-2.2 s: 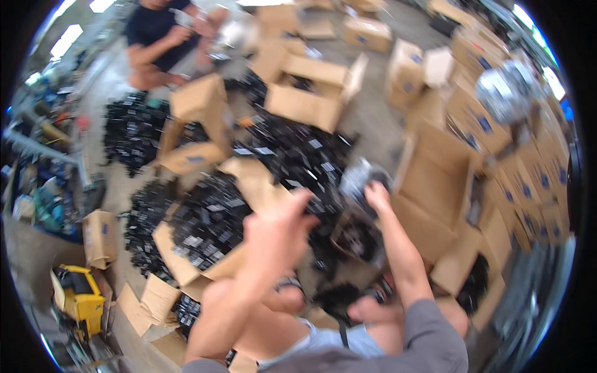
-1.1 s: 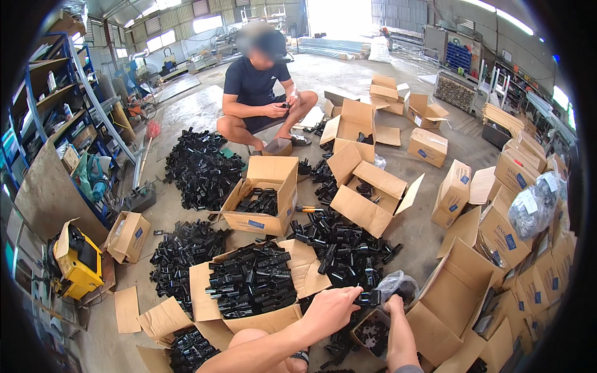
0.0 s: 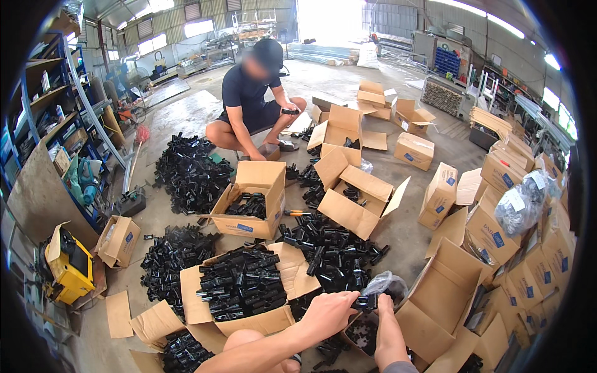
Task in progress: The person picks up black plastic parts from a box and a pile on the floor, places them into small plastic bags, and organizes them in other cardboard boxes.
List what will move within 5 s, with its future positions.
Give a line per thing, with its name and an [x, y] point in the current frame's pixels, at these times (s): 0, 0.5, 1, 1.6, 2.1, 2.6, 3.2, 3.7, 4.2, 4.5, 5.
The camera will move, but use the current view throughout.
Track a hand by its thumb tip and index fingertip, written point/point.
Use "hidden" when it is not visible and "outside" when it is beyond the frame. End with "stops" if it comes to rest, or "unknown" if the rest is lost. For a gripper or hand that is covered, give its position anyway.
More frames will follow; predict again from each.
black pipe joint clamp: [367, 302] [369, 301] [362, 294] [361, 303] [354, 303] [359, 303] [369, 306] [378, 311] [379, 313] [384, 326] [386, 319]
left hand: [357, 311]/[359, 296] [358, 312]/[359, 296] [350, 305]/[350, 289] [350, 310]/[353, 296] [345, 312]/[350, 296] [348, 313]/[348, 304] [358, 316]/[366, 295] [364, 319]/[376, 300] [364, 320]/[378, 302] [365, 333]/[383, 315] [367, 327]/[383, 309]
right hand: [378, 304]/[378, 300] [384, 302]/[385, 298] [395, 302]/[391, 298] [373, 304]/[376, 298] [361, 307]/[362, 304] [361, 309]/[366, 305] [369, 316]/[373, 301] [374, 323]/[382, 306] [372, 324]/[383, 309] [372, 338]/[389, 319] [376, 330]/[390, 315]

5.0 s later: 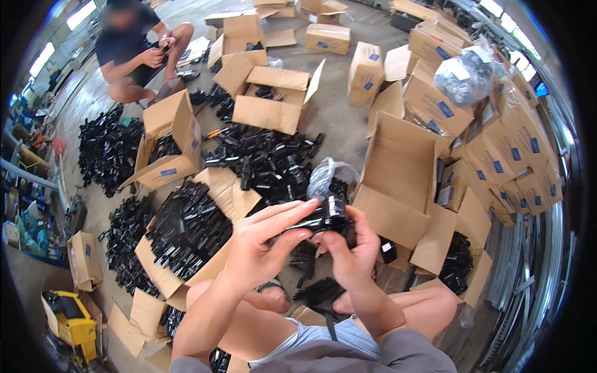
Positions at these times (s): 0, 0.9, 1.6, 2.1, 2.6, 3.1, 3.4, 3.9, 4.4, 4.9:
black pipe joint clamp: [325, 217] [308, 198] [281, 170] [272, 166] [267, 168] [276, 162] [272, 164] [260, 153] [251, 157] [258, 158]
left hand: [303, 235]/[310, 205] [292, 211]/[291, 192] [274, 190]/[286, 186] [268, 186]/[278, 181] [263, 188]/[273, 181] [267, 185]/[277, 177] [266, 184]/[273, 175] [258, 182]/[246, 161] [249, 186]/[235, 165] [255, 190]/[236, 163]
right hand: [319, 234]/[330, 209] [338, 201]/[332, 174] [326, 240]/[329, 232] [331, 235]/[333, 232] [326, 236]/[330, 231] [320, 238]/[320, 233] [324, 223]/[326, 224] [277, 171]/[279, 158] [261, 177]/[263, 164] [268, 175]/[268, 162]

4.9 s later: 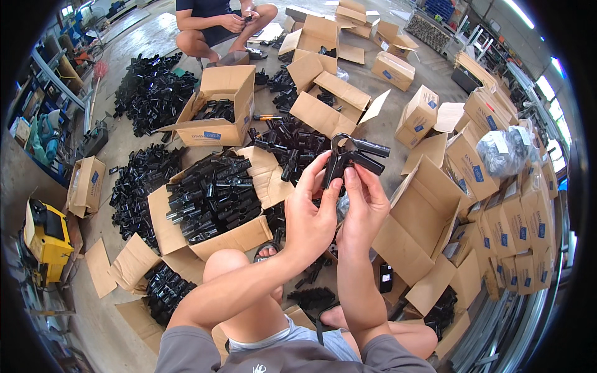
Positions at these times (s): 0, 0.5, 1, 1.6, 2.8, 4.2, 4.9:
black pipe joint clamp: [349, 157] [357, 162] [362, 166] [362, 166] [369, 175] [374, 239] hidden
left hand: [337, 182]/[328, 153] [344, 185]/[336, 157] [346, 186]/[339, 157] [346, 187]/[339, 157] [353, 191]/[349, 162] [356, 260]/[363, 235] [364, 259]/[372, 247]
right hand: [350, 174]/[353, 164] [359, 175]/[360, 166] [359, 179]/[364, 167] [358, 180]/[361, 171] [368, 182]/[367, 175] [386, 245]/[377, 243] [369, 284]/[364, 282]

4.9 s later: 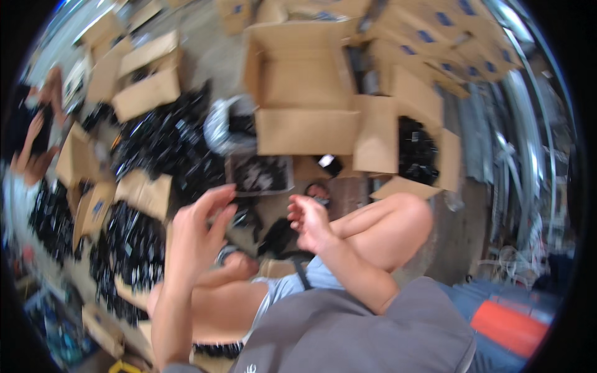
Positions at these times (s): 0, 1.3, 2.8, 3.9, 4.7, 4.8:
black pipe joint half: hidden [257, 198] [229, 191] [200, 197] [122, 187] [123, 183]
black pipe joint half: hidden hidden [165, 185] [191, 219] hidden hidden
left hand: [229, 210]/[230, 188] [218, 219]/[206, 193] [163, 194]/[172, 177] [195, 234]/[183, 183] [135, 212]/[104, 176] [135, 211]/[107, 175]
right hand: [299, 197]/[294, 198] [253, 199]/[257, 211] [249, 192]/[247, 183] [232, 185]/[236, 199] [246, 133]/[244, 129] [244, 136]/[244, 133]

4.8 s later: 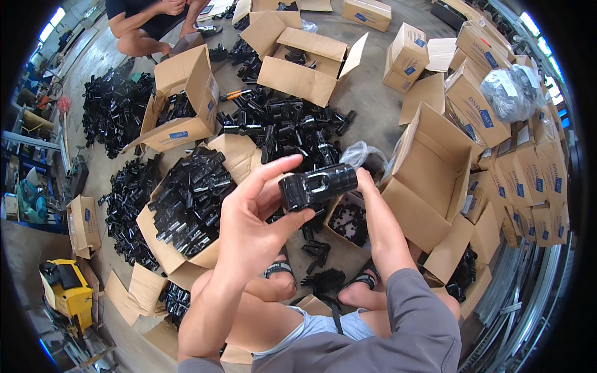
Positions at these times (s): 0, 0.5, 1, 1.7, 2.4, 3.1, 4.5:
black pipe joint half: [317, 185] [314, 178] [329, 203] [329, 215] [355, 214] [330, 171] [338, 169]
left hand: [309, 218]/[298, 159] [307, 209]/[294, 153] [313, 225]/[313, 169] [329, 234]/[336, 188] [347, 254]/[356, 198] [312, 199]/[313, 157] [343, 217]/[317, 155]
right hand: [349, 180]/[349, 176] [354, 169]/[356, 168] [372, 198]/[376, 189] [367, 214]/[366, 202] [363, 220]/[376, 181] [346, 230]/[350, 225] [357, 195]/[364, 177]

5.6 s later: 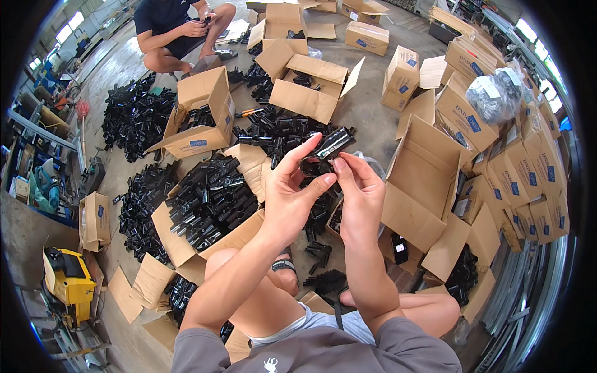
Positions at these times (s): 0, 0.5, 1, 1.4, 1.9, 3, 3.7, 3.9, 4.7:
black pipe joint half: [327, 149] [328, 149] [328, 149] [327, 146] [307, 142] [298, 135] [324, 147] [325, 151] [326, 151]
left hand: [335, 179]/[319, 136] [335, 180]/[319, 137] [334, 180]/[317, 136] [331, 176]/[312, 134] [309, 171]/[291, 132] [303, 166]/[284, 128] [327, 178]/[309, 137] [329, 182]/[312, 140] [330, 182]/[313, 140]
right hand: [336, 162]/[336, 153] [338, 163]/[337, 154] [337, 162]/[335, 159] [363, 165]/[351, 159] [340, 237]/[339, 237] [316, 232]/[315, 229] [341, 167]/[347, 154] [336, 166]/[339, 155] [335, 162]/[334, 154]

